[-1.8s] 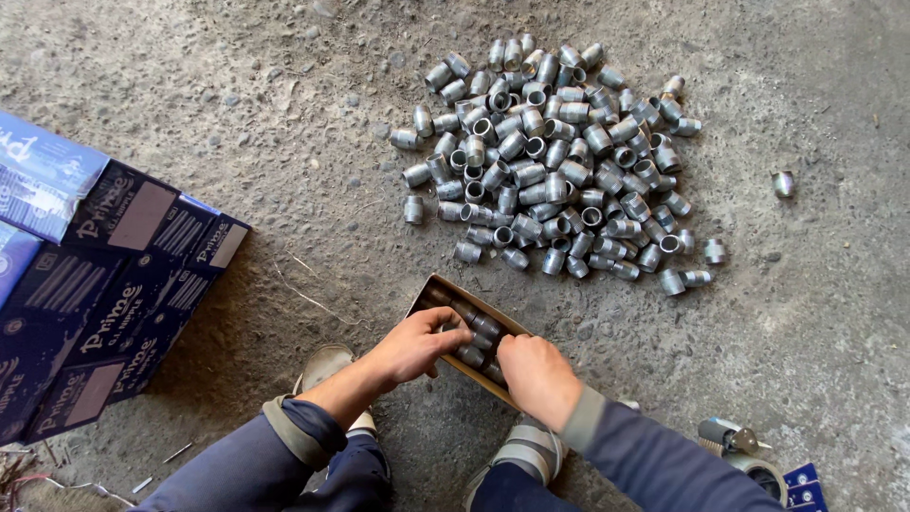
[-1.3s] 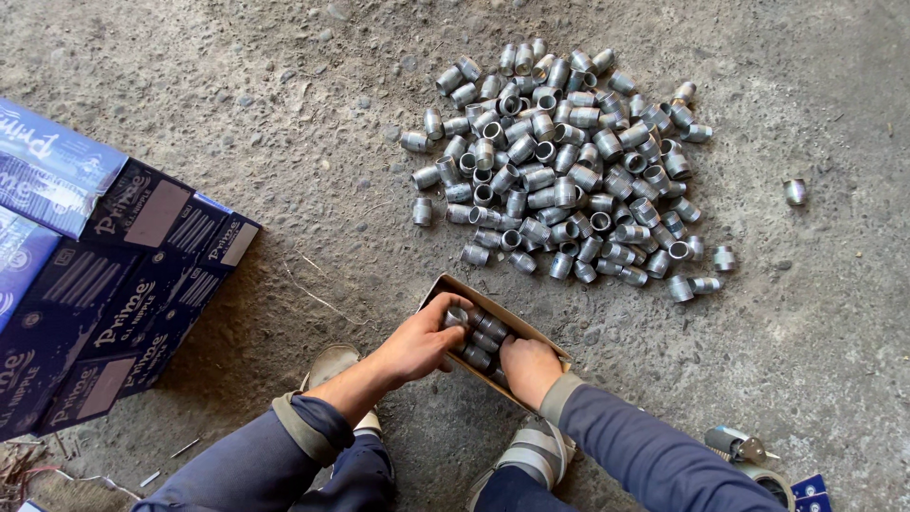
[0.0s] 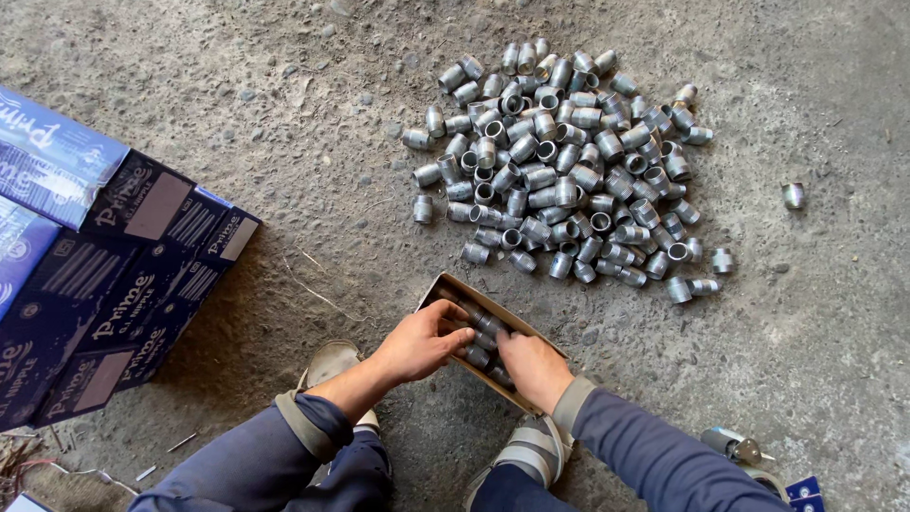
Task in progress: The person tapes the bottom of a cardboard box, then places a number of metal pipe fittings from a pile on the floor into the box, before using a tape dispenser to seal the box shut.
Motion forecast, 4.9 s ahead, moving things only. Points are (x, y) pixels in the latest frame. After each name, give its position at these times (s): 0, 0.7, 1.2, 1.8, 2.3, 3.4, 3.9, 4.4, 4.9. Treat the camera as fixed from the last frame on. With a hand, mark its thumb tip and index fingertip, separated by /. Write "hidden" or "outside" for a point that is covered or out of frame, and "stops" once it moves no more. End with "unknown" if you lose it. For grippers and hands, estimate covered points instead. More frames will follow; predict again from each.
metal pipe fitting: (458, 326) (475, 357) (476, 365) (476, 365) hidden hidden hidden hidden hidden
left hand: (475, 336)/(466, 324) (473, 342)/(465, 333) (470, 342)/(463, 334) (460, 331)/(454, 321) (424, 316)/(434, 302) stops
right hand: (515, 355)/(505, 348) (513, 351)/(509, 355) (508, 343)/(510, 347) (509, 344)/(512, 349) (480, 346)/(471, 312) (453, 353)/(443, 320) (452, 366)/(439, 343) (489, 354)/(480, 333) (474, 344)/(456, 311)

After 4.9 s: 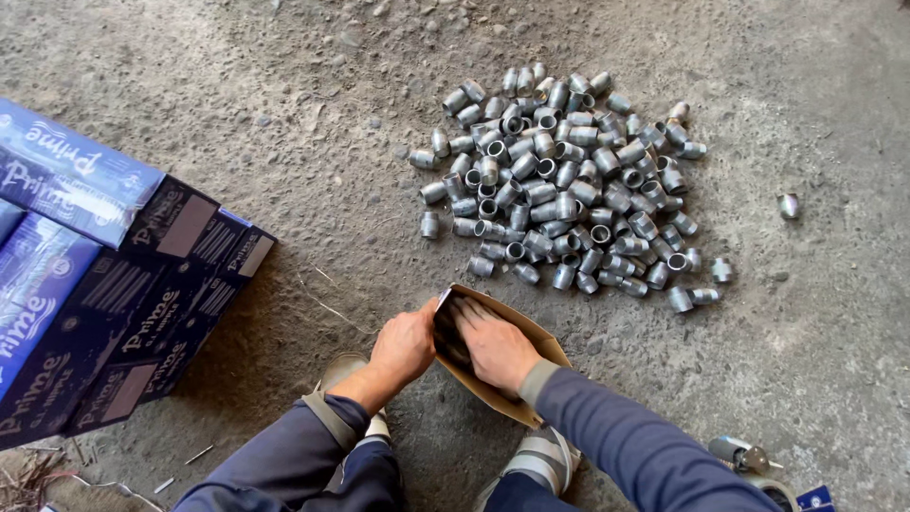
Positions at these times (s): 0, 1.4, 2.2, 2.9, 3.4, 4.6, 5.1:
handful of metal pipe fittings: hidden (563, 215) (548, 226) (545, 241) (544, 245) (411, 305) (419, 307)
left hand: (430, 327)/(440, 312) (437, 324)/(434, 323) (432, 326)/(425, 306) (437, 300)/(424, 283) (470, 280)/(461, 239) (414, 296)/(408, 268) (422, 300)/(419, 272)
right hand: (479, 353)/(461, 320) (536, 247)/(540, 211) (527, 254)/(532, 222) (535, 265)/(541, 248) (545, 260)/(549, 236) (423, 346)/(434, 316) (428, 338)/(437, 322)

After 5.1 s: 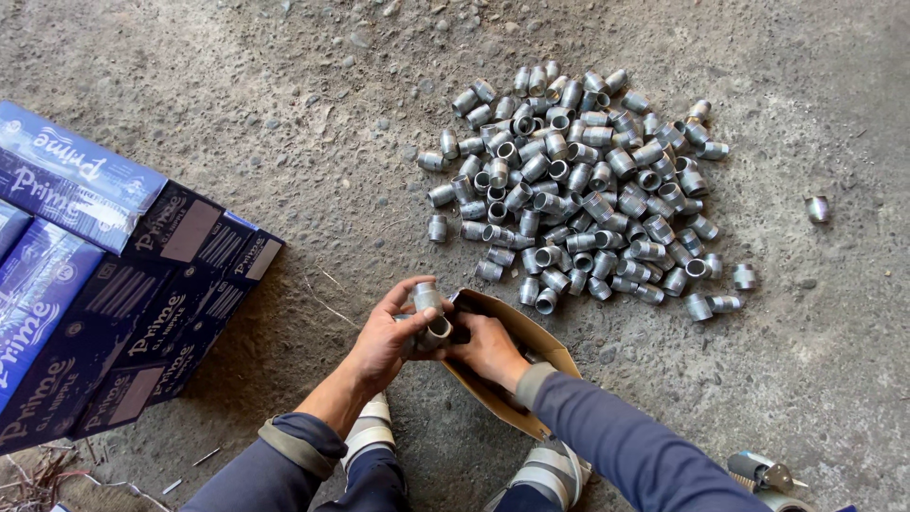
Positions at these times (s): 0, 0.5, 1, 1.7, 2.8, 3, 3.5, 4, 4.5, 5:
handful of metal pipe fittings: (431, 316) (456, 330) (426, 329) (447, 333) (471, 316) (474, 308) (463, 310) (467, 313) stops
left hand: (434, 309)/(431, 279) (475, 363)/(457, 293) (439, 323)/(438, 306) (464, 332)/(460, 319) (440, 329)/(434, 324) stops
right hand: (440, 346)/(449, 330) (459, 327)/(469, 305) (461, 332)/(460, 312) (451, 353)/(463, 320) (472, 333)/(473, 316) (478, 325)/(475, 311) (461, 318)/(456, 311) (458, 318)/(456, 310) (475, 326)/(486, 306) (478, 328)/(480, 317)

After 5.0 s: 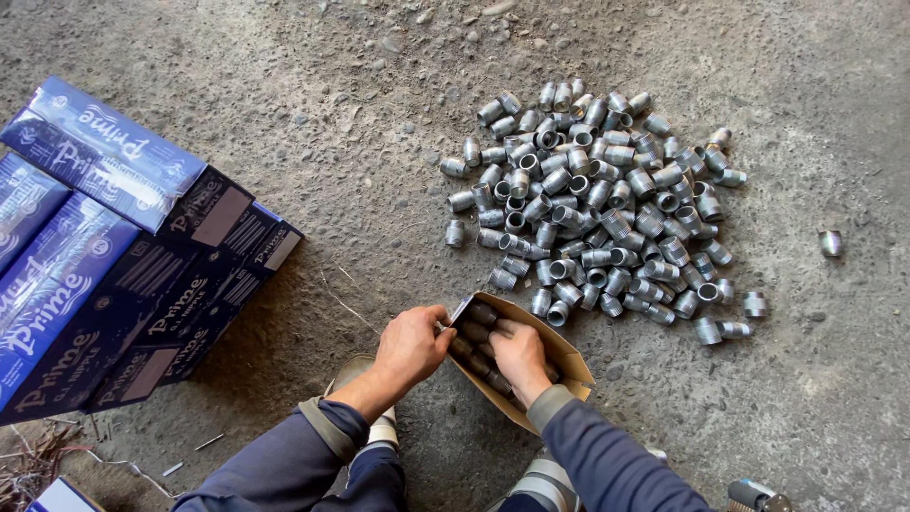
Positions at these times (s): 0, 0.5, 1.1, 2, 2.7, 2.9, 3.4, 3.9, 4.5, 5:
metal pipe fitting: (567, 292) (567, 292) (567, 292) (567, 292) (567, 292) (570, 291) (521, 324) (486, 345) (486, 350) hidden
metal pipe fitting: hidden hidden hidden hidden hidden hidden (569, 292) (569, 292) (563, 293) (494, 335)
left hand: (452, 333)/(447, 328) (454, 333)/(447, 327) (460, 317)/(455, 299) (469, 344)/(468, 305) (481, 388)/(480, 384) (483, 382)/(473, 384) stops
right hand: (485, 333)/(488, 323) (472, 339)/(474, 333) (489, 344)/(489, 343) (483, 372)/(490, 363) (526, 372)/(522, 374) (569, 278)/(571, 255) (518, 325)/(527, 313) (484, 348)/(494, 355) (561, 299)/(576, 289) (498, 349)/(505, 348)

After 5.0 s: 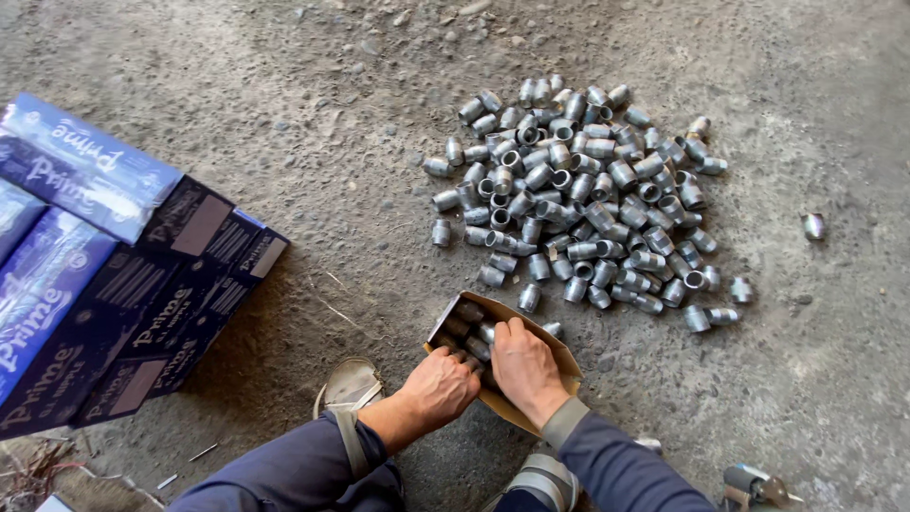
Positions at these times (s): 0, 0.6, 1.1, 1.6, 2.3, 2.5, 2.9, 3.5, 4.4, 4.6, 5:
metal pipe fitting: (552, 330) (552, 330) (549, 315) (525, 381) (507, 363) stops
metal pipe fitting: (529, 297) (529, 297) (531, 299) (530, 363) (503, 388) stops
metal pipe fitting: (574, 289) (574, 289) (574, 289) (574, 289) (574, 289) (574, 289) (574, 289) (574, 289) (583, 294) (528, 333) (508, 345)
left hand: (474, 381)/(464, 386) (479, 383)/(479, 372) (475, 384)/(480, 370) (478, 382)/(475, 373) (478, 381)/(475, 379) (477, 382)/(474, 380) (477, 381)/(473, 381) (479, 382)/(481, 379) stops
right hand: (492, 346)/(500, 345) (540, 296)/(543, 304) (550, 310)/(525, 308) (521, 387)/(520, 348) (504, 384)/(503, 349) (497, 375)/(502, 350) (507, 374)/(513, 359) (515, 386)/(520, 360) (575, 307)/(597, 303) (543, 331)/(549, 320) (529, 354)/(520, 350)

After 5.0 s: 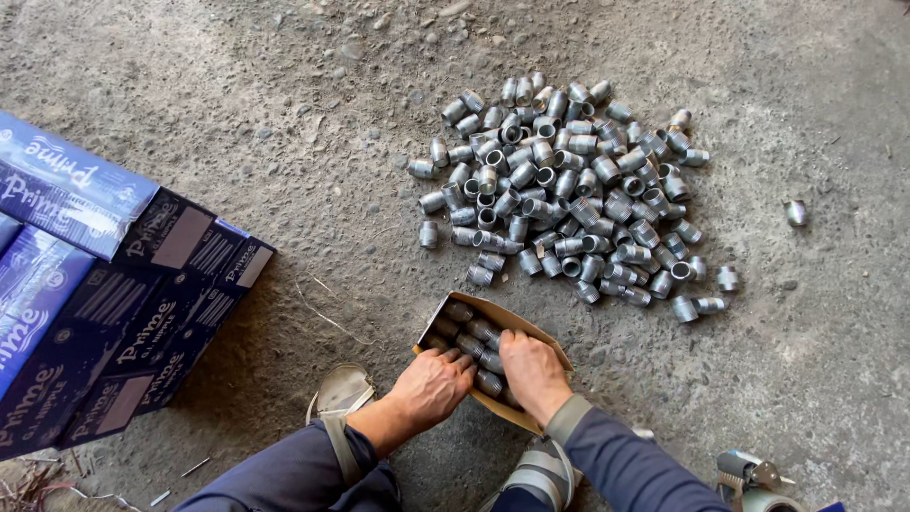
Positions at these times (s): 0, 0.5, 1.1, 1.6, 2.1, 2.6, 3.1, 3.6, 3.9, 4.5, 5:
metal pipe fitting: hidden hidden (539, 256) (539, 256) (539, 256) (539, 256) (542, 256) (512, 390) stops
right hand: (519, 349)/(510, 346) (552, 261)/(562, 267) (561, 269)/(555, 246) (543, 247)/(558, 220) (536, 262)/(552, 249) (548, 262)/(557, 230) (539, 262)/(545, 248) (518, 395)/(520, 380) (513, 397)/(517, 378) (522, 380)/(515, 358) (574, 297)/(589, 284)

